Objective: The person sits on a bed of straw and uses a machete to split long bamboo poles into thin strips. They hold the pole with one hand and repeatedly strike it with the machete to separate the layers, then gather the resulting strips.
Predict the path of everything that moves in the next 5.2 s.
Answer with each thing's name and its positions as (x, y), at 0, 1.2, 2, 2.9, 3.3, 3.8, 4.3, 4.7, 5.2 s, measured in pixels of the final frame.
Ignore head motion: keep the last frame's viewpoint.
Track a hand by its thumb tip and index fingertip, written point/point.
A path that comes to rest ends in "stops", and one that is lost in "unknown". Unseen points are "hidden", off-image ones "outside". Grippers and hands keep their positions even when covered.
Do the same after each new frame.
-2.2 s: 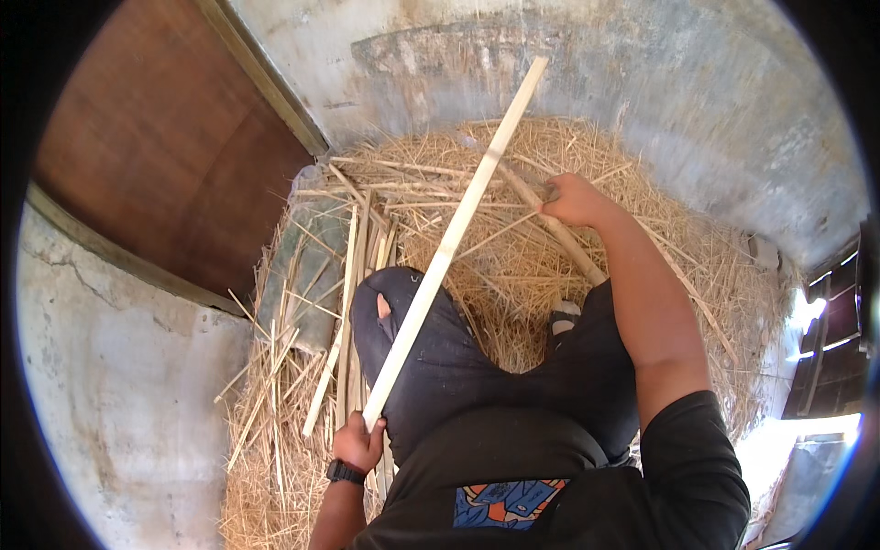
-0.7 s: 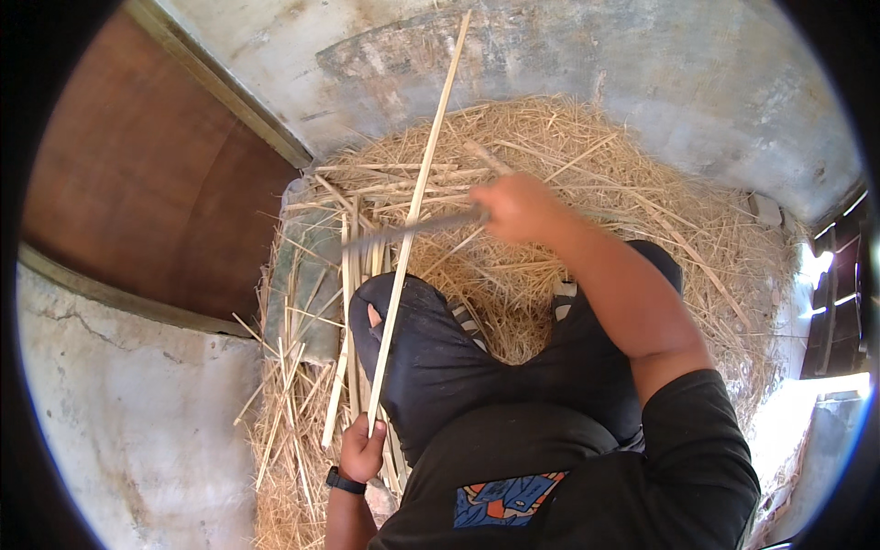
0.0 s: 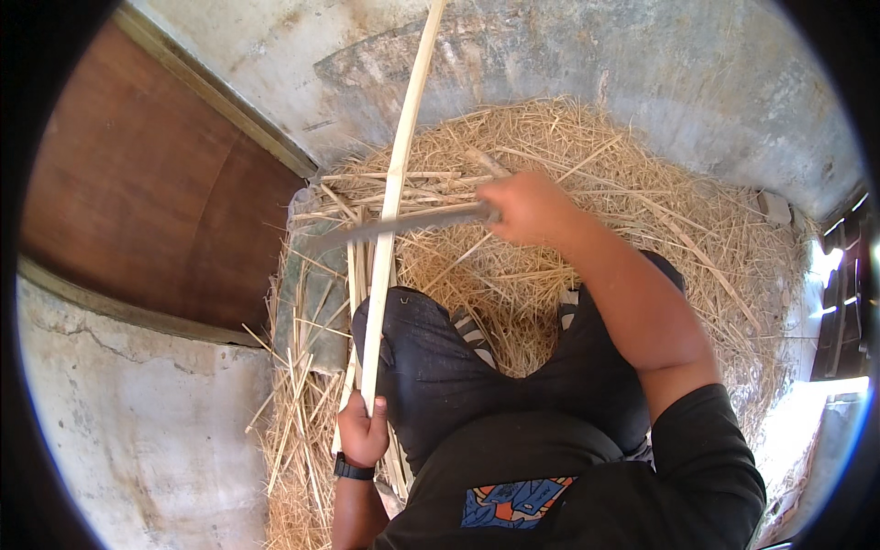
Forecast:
long pale bamboo strip: (393, 190) (416, 177) (410, 161) (402, 165) (443, 167) (443, 163) (425, 150) (410, 162) (401, 162)
machete: (413, 221) (413, 281) (425, 172) (473, 97) (423, 271) (422, 293) (419, 263) (450, 133) (493, 96)
left hand: (383, 396)/(375, 405) (388, 390)/(375, 400) (387, 391)/(375, 399) (379, 390)/(366, 398) (383, 393)/(367, 399) (387, 388)/(370, 395) (382, 382)/(368, 389) (372, 393)/(358, 399) (361, 397)/(351, 395)
right hand: (492, 221)/(487, 209) (475, 222)/(474, 218) (507, 184)/(505, 175) (525, 161)/(526, 150) (483, 208)/(480, 201) (480, 220)/(475, 215) (487, 215)/(484, 204) (519, 173)/(517, 164) (539, 149)/(543, 144)

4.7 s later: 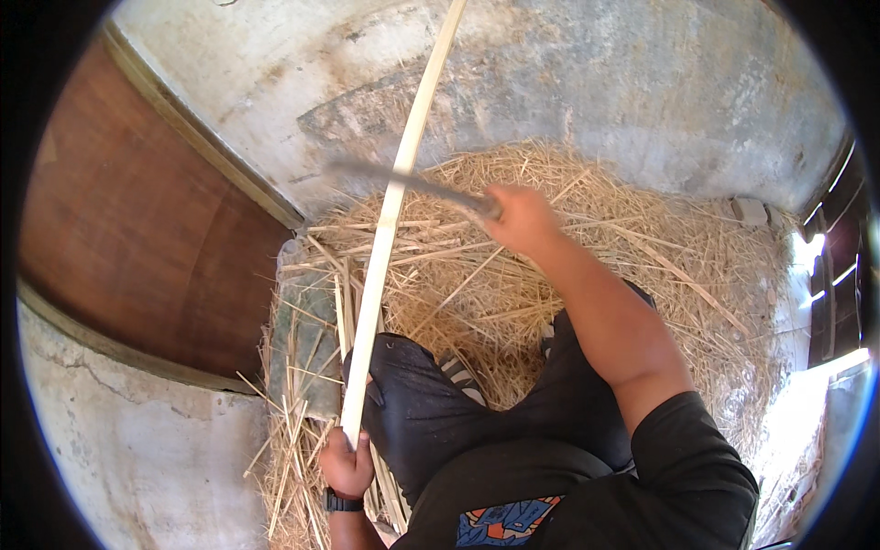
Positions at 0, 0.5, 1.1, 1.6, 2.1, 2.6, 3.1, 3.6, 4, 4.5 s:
long pale bamboo strip: (389, 216) (381, 216) (398, 227) (387, 220) (387, 225) (398, 239) (397, 225) (401, 223) (404, 220) (378, 212)
machete: (424, 187) (462, 148) (442, 157) (427, 185) (458, 157) (446, 176) (439, 206) (421, 301) (419, 227) (517, 99)
left hand: (365, 432)/(353, 438) (355, 436)/(346, 435) (358, 439)/(345, 440) (356, 431)/(344, 435) (354, 437)/(342, 440) (344, 449)/(332, 453) (343, 446)/(330, 446) (350, 435)/(338, 437) (350, 432)/(343, 429) (360, 423)/(350, 428)
right hand: (489, 219)/(487, 211) (507, 194)/(510, 189) (506, 195)/(507, 188) (487, 216)/(487, 210) (496, 206)/(499, 198) (498, 209)/(504, 202) (501, 205)/(500, 198) (477, 248)/(475, 239) (490, 225)/(490, 215) (512, 171)/(522, 171)

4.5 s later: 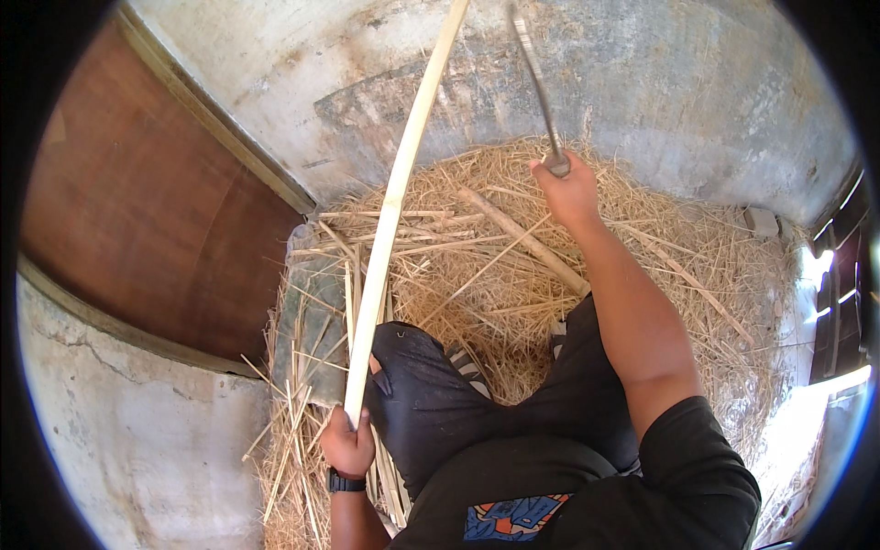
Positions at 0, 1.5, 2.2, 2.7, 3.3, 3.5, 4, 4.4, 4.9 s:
long pale bamboo strip: (393, 199) (433, 213) (428, 209) (422, 205) (428, 203) (426, 206) (406, 204) (419, 206) (405, 207)
machete: (539, 94) (446, 184) (425, 210) (435, 190) (409, 290) (413, 277) (402, 318) (410, 248) (435, 181)
left hand: (365, 412)/(354, 417) (379, 408)/(363, 417) (377, 409)/(366, 417) (372, 412)/(359, 420) (384, 409)/(373, 415) (381, 413)/(372, 420) (370, 405)/(357, 413) (378, 406)/(363, 412) (369, 410)/(356, 416)
right hand: (531, 165)/(540, 166) (507, 209)/(505, 202) (498, 230)/(495, 220) (500, 220)/(502, 208) (481, 256)/(475, 247) (483, 254)/(478, 241) (470, 265)/(468, 256) (487, 245)/(483, 238) (500, 222)/(497, 212)

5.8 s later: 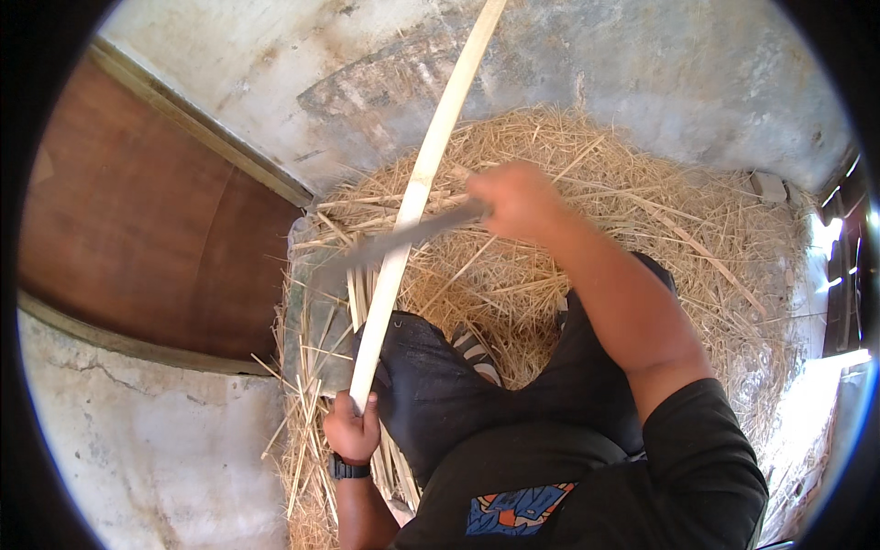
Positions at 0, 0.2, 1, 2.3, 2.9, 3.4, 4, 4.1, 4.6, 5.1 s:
long pale bamboo strip: (418, 190) (419, 200) (405, 197) (396, 194) (396, 196) (409, 192) (411, 201) (413, 202) (416, 202) (409, 195)
machete: (410, 235) (438, 134) (401, 261) (417, 174) (409, 205) (403, 277) (407, 301) (411, 228) (409, 248) (409, 265)
left hand: (373, 396)/(357, 402) (369, 408)/(358, 409) (376, 401)/(362, 410) (377, 408)/(374, 416) (377, 404)/(368, 414) (380, 404)/(370, 409) (376, 407)/(365, 412) stops
right hand: (485, 206)/(480, 201) (505, 180)/(503, 171) (472, 229)/(469, 217) (491, 191)/(487, 181) (488, 203)/(485, 191) (473, 227)/(467, 218) (467, 239)/(465, 229) (481, 210)/(481, 199) (479, 210)/(481, 204) (479, 220)/(476, 210)

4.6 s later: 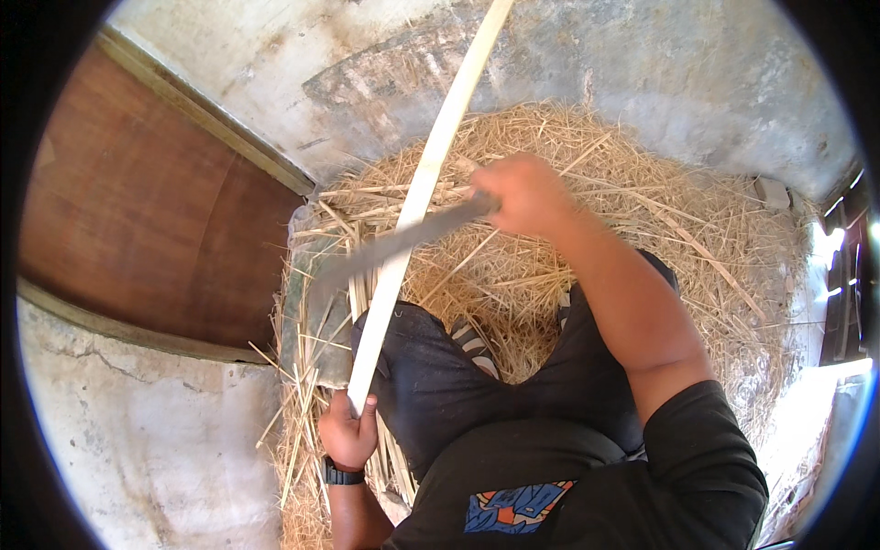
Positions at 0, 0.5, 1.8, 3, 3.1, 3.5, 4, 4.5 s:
long pale bamboo strip: (421, 191) (414, 184) (416, 195) (407, 193) (415, 191) (397, 195) (401, 192) (409, 190)
machete: (413, 236) (412, 255) (441, 155) (440, 133) (413, 181) (436, 146) (409, 249) (399, 293)
right hand: (484, 201)/(487, 195) (484, 211)/(482, 201) (511, 181)/(509, 171) (503, 181)/(505, 174) (490, 205)/(489, 194) (496, 189)/(498, 179) (474, 226)/(471, 217) (463, 245)/(460, 232)

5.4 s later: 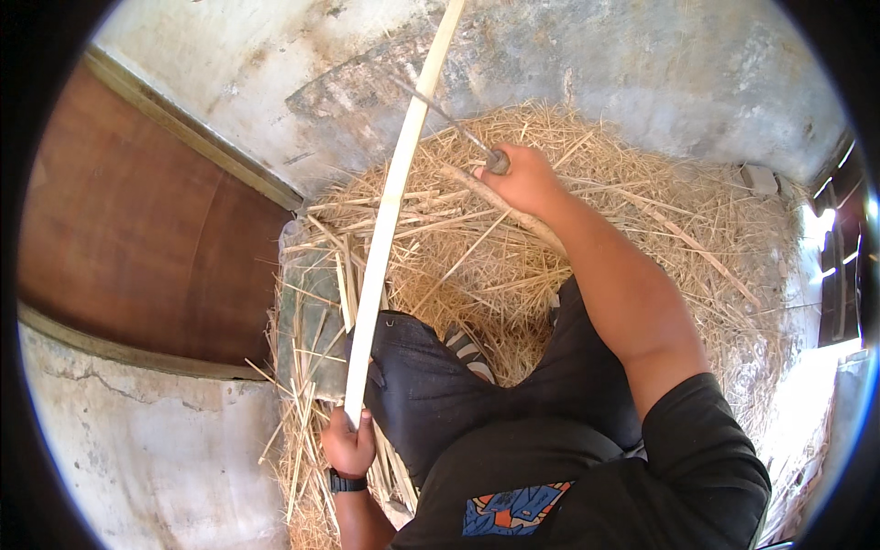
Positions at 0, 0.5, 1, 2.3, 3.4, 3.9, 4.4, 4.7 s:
long pale bamboo strip: (390, 202) (388, 188) (428, 187) (382, 197) (398, 206) (401, 205) (400, 198) (377, 188)
machete: (451, 121) (405, 168) (410, 207) (413, 164) (421, 183) (423, 176) (464, 123) (392, 285)
left hand: (364, 409)/(354, 412) (363, 407)/(355, 412) (372, 407)/(358, 412) (352, 410)/(341, 412) (349, 422)/(338, 424) (358, 418)/(347, 423) (361, 414)/(351, 419) (367, 399)/(361, 407)
right hand: (478, 174)/(487, 171) (481, 192)/(477, 185) (482, 193)/(479, 185) (485, 194)/(485, 185) (469, 206)/(476, 193) (464, 210)/(470, 200) (485, 176)/(492, 169) (456, 230)/(449, 219)

